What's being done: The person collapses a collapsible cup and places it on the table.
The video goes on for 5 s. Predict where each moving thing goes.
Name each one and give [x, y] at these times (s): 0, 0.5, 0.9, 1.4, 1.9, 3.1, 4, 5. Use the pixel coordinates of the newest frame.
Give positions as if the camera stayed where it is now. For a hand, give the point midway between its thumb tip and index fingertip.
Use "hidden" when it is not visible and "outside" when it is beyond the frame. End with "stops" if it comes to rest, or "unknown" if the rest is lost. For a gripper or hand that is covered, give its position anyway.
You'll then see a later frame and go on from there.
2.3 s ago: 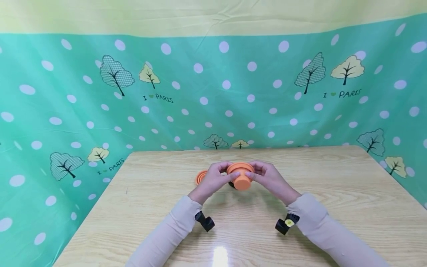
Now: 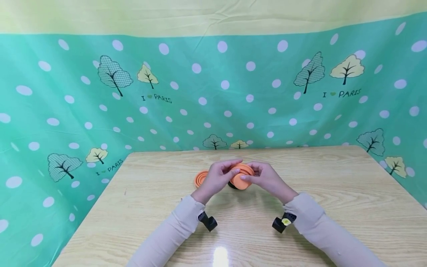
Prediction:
right hand: [237, 174] [241, 167] [241, 166] [242, 168] [242, 171] [239, 171] [244, 166] [235, 173]

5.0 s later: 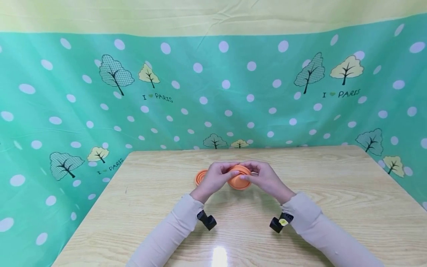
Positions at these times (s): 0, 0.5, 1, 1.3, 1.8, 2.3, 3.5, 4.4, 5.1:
orange collapsible cup: [240, 177] [240, 172] [243, 164] [242, 165] [243, 167] [244, 169] [242, 168] [245, 166] [242, 167]
left hand: [239, 169] [235, 160] [236, 157] [236, 159] [236, 160] [236, 163] [236, 168] [235, 161] [240, 167]
right hand: [236, 172] [240, 166] [246, 160] [245, 162] [246, 162] [246, 166] [246, 163] [247, 161] [246, 165]

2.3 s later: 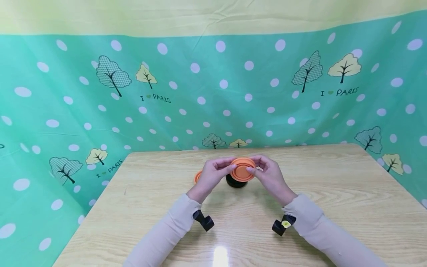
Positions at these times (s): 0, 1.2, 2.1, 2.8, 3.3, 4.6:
orange collapsible cup: [243, 169] [241, 168] [243, 166] [240, 167] [243, 170] [265, 174]
left hand: [234, 163] [234, 168] [234, 161] [238, 167] [241, 170] [207, 170]
right hand: [244, 166] [245, 163] [245, 161] [244, 164] [244, 170] [265, 174]

